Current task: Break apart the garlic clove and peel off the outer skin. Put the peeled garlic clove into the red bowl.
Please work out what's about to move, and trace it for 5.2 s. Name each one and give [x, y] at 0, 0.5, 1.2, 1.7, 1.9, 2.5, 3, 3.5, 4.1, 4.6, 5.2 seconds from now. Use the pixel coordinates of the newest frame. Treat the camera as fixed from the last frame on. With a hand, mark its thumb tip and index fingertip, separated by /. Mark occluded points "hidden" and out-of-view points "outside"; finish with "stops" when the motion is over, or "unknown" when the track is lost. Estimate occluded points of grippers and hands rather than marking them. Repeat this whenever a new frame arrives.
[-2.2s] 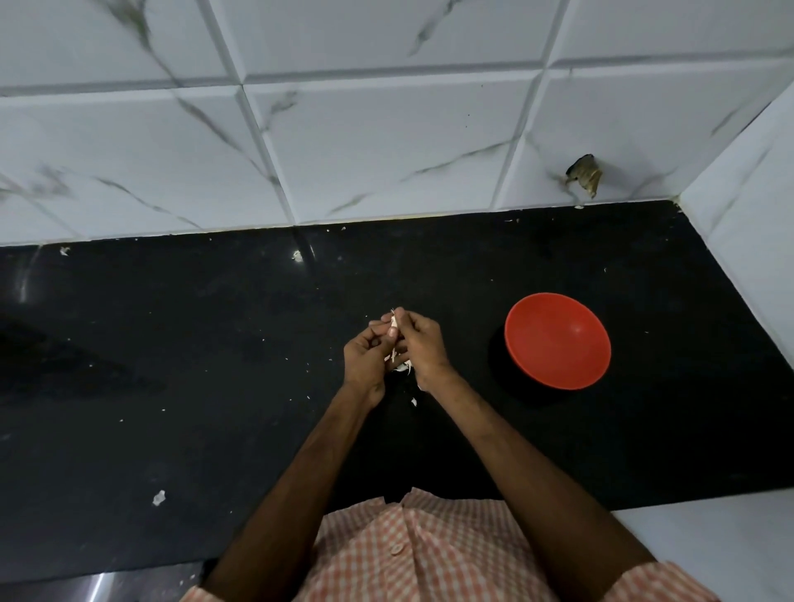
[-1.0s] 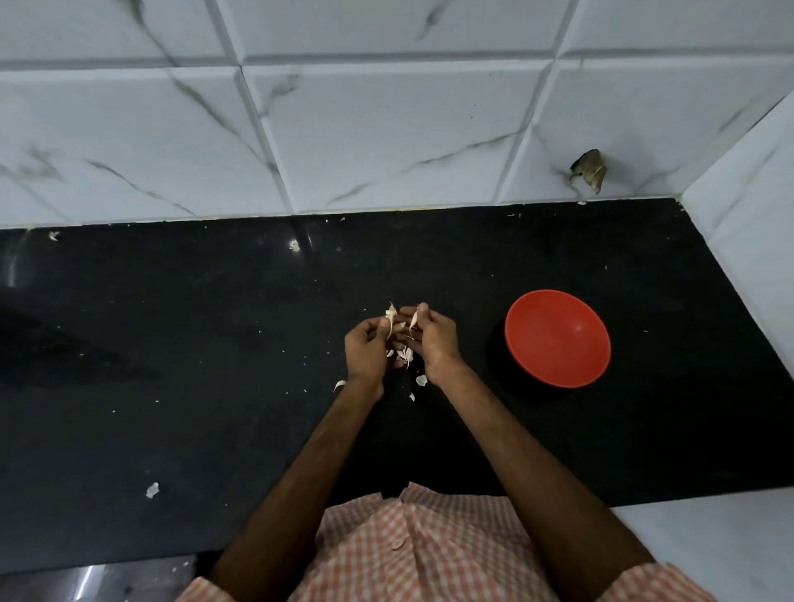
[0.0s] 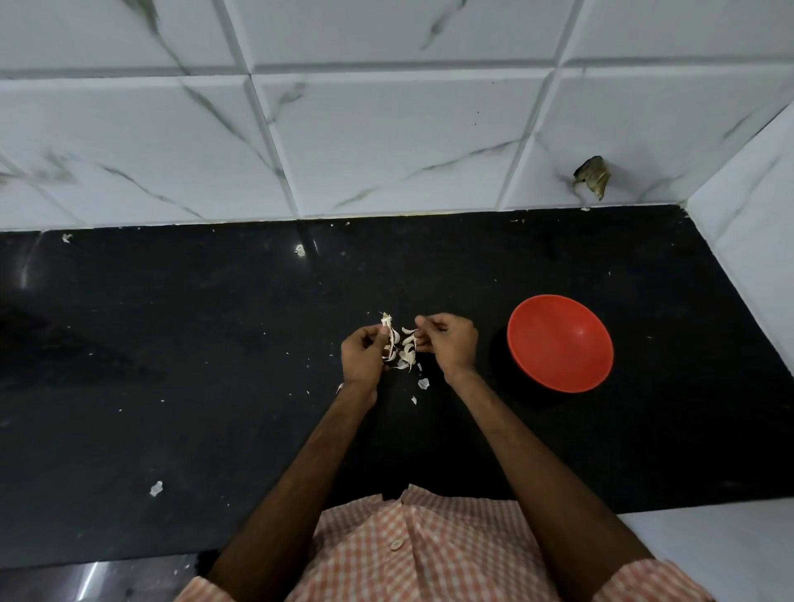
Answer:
garlic bulb core with stalk: [388, 325] [394, 324] [407, 323] [384, 325] [375, 326] [346, 328] [323, 374] [334, 359] [330, 368] stops
pile of garlic cloves and skins: [406, 351] [406, 351] [406, 351] [406, 351] [406, 351] [406, 351] [406, 351] [406, 351] [389, 348] [401, 356] [406, 360]
left hand: [384, 331]/[388, 332] [391, 329]/[395, 334] [395, 346]/[387, 337] [388, 323]/[384, 335] [385, 317]/[379, 338] [334, 319]/[350, 339] [292, 363]/[297, 373] [323, 361]/[327, 362] [362, 384]/[370, 373] [390, 365]/[397, 328] [376, 364]/[386, 343]
right hand: [420, 319]/[418, 324] [395, 321]/[392, 322] [406, 334]/[406, 327] [397, 330]/[397, 332] [400, 331]/[399, 328] [363, 334]/[357, 330] [335, 350]/[315, 348] [346, 389]/[346, 373] [394, 365]/[398, 325] [397, 392]/[413, 339] [427, 360]/[422, 355]

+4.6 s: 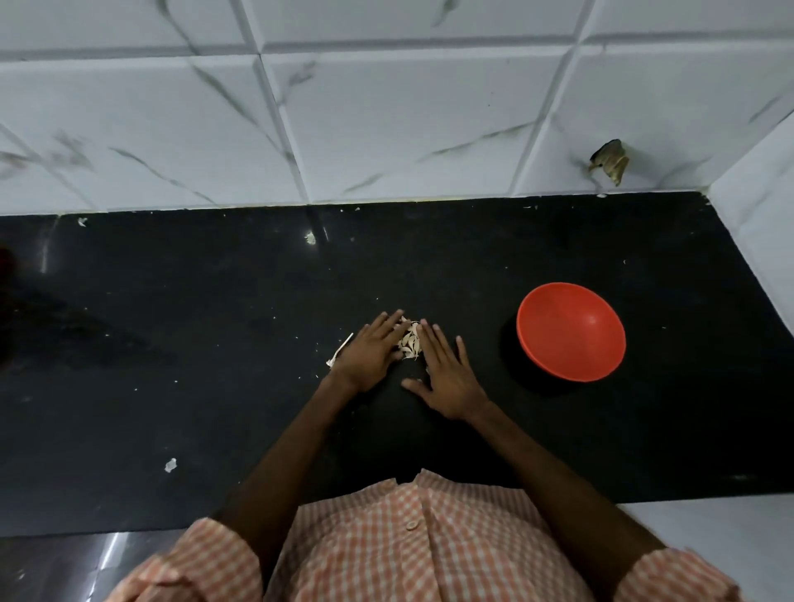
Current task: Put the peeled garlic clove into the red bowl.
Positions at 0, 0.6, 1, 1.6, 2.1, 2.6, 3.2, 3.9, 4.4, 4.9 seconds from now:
left hand: [399, 351]/[406, 315] [384, 350]/[394, 329] [412, 334]/[412, 328] [415, 334]/[415, 329] [416, 338]/[415, 337] [414, 334]/[414, 343] [399, 324]/[405, 340] [404, 324]/[416, 347] [404, 325]/[408, 350] [410, 334]/[410, 357]
right hand: [405, 378]/[422, 325] [436, 347]/[431, 342] [427, 345]/[427, 344] [417, 332]/[414, 337] [414, 327]/[408, 332] [416, 329]/[405, 335] [428, 324]/[418, 322] [417, 332]/[421, 338] [422, 335]/[421, 346] [417, 341]/[423, 348]

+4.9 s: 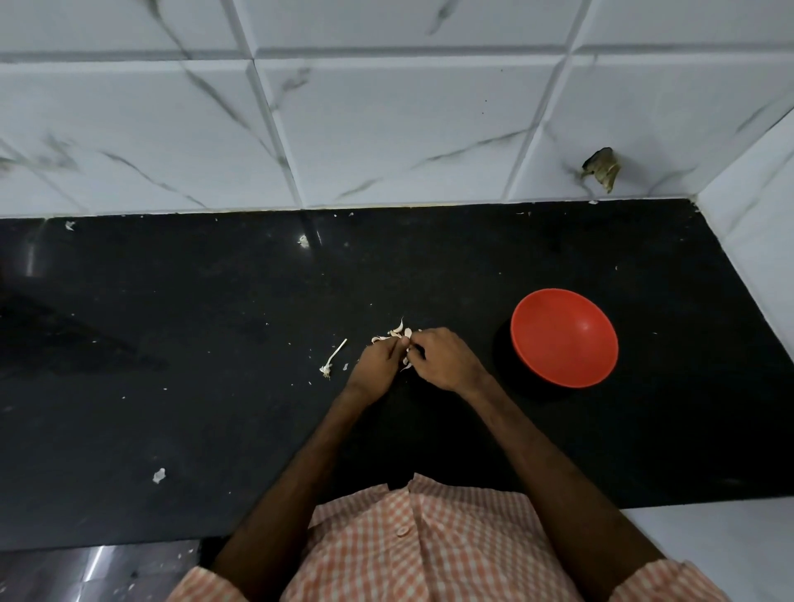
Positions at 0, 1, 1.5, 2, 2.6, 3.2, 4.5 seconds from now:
left hand: [404, 340]/[403, 364] [400, 328]/[397, 357] [405, 332]/[404, 359] [406, 339]/[406, 362] [402, 326]/[398, 357] [399, 333]/[406, 349] [404, 320]/[413, 341]
right hand: [411, 347]/[417, 354] [418, 335]/[412, 345] [412, 340]/[411, 347] [412, 346]/[420, 359] [425, 333]/[418, 346] [409, 332]/[404, 326] [412, 333]/[411, 328]

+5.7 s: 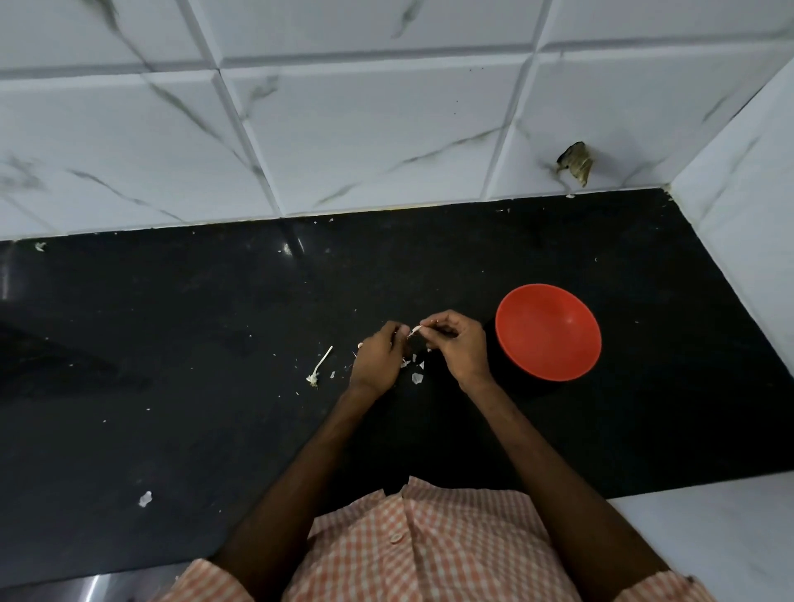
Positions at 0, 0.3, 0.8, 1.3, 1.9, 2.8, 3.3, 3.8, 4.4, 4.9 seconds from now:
single garlic clove: [416, 329] [411, 328] [411, 328] [410, 330] [407, 326] [399, 319] [401, 321] [412, 330] [404, 329] [396, 324]
right hand: [421, 333]/[423, 325] [417, 332]/[416, 325] [420, 327]/[415, 327] [417, 330]/[414, 332] [413, 325]/[410, 326] [407, 327]/[403, 333] [412, 318]/[411, 320] [410, 323]/[409, 332] [407, 324]/[402, 317] [398, 332]/[396, 320]

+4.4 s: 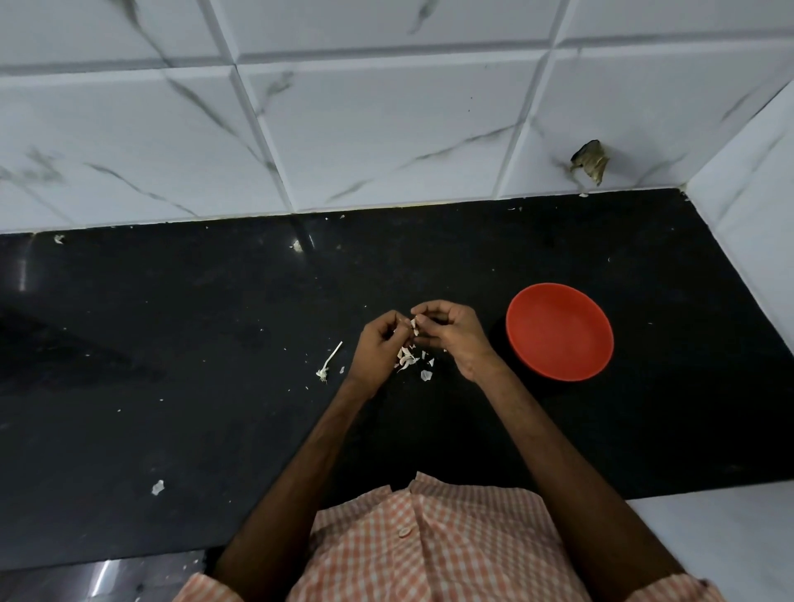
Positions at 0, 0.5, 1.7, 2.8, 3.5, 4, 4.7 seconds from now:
single garlic clove: [414, 325] [406, 321] [425, 313] [416, 319] [418, 319] [416, 318] [414, 314]
left hand: [408, 323]/[411, 337] [401, 324]/[407, 333] [413, 321]/[418, 315] [416, 322]/[411, 330] [412, 319]/[413, 328] [414, 320]/[412, 328] [409, 315]/[409, 321]
right hand: [418, 321]/[412, 314] [408, 328]/[406, 317] [430, 310]/[431, 308] [417, 310]/[413, 317] [420, 307]/[420, 317] [416, 306]/[422, 314] [418, 304]/[413, 319]

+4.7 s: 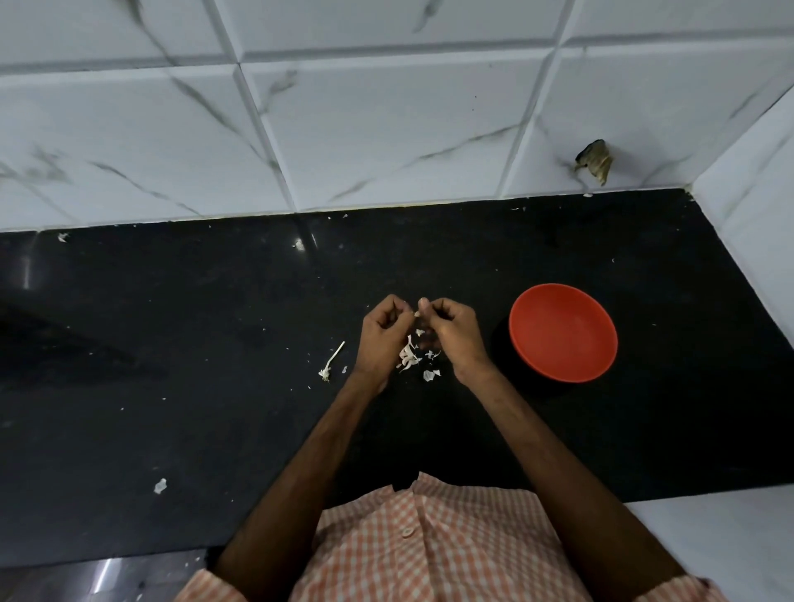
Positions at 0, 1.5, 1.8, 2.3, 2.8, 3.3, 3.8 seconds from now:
single garlic clove: [417, 314] [416, 317] [416, 316] [413, 311] [412, 304] [408, 303] [403, 304]
left hand: [412, 315]/[412, 322] [414, 317]/[417, 315] [416, 316]/[416, 316] [409, 313]/[412, 312] [408, 310]/[410, 307] [407, 308]/[403, 302] [406, 312]/[402, 302]
right hand: [420, 304]/[415, 319] [417, 316]/[422, 319] [422, 314]/[423, 314] [421, 306]/[422, 310] [414, 306]/[418, 309] [418, 299]/[417, 301] [425, 309]/[422, 297]

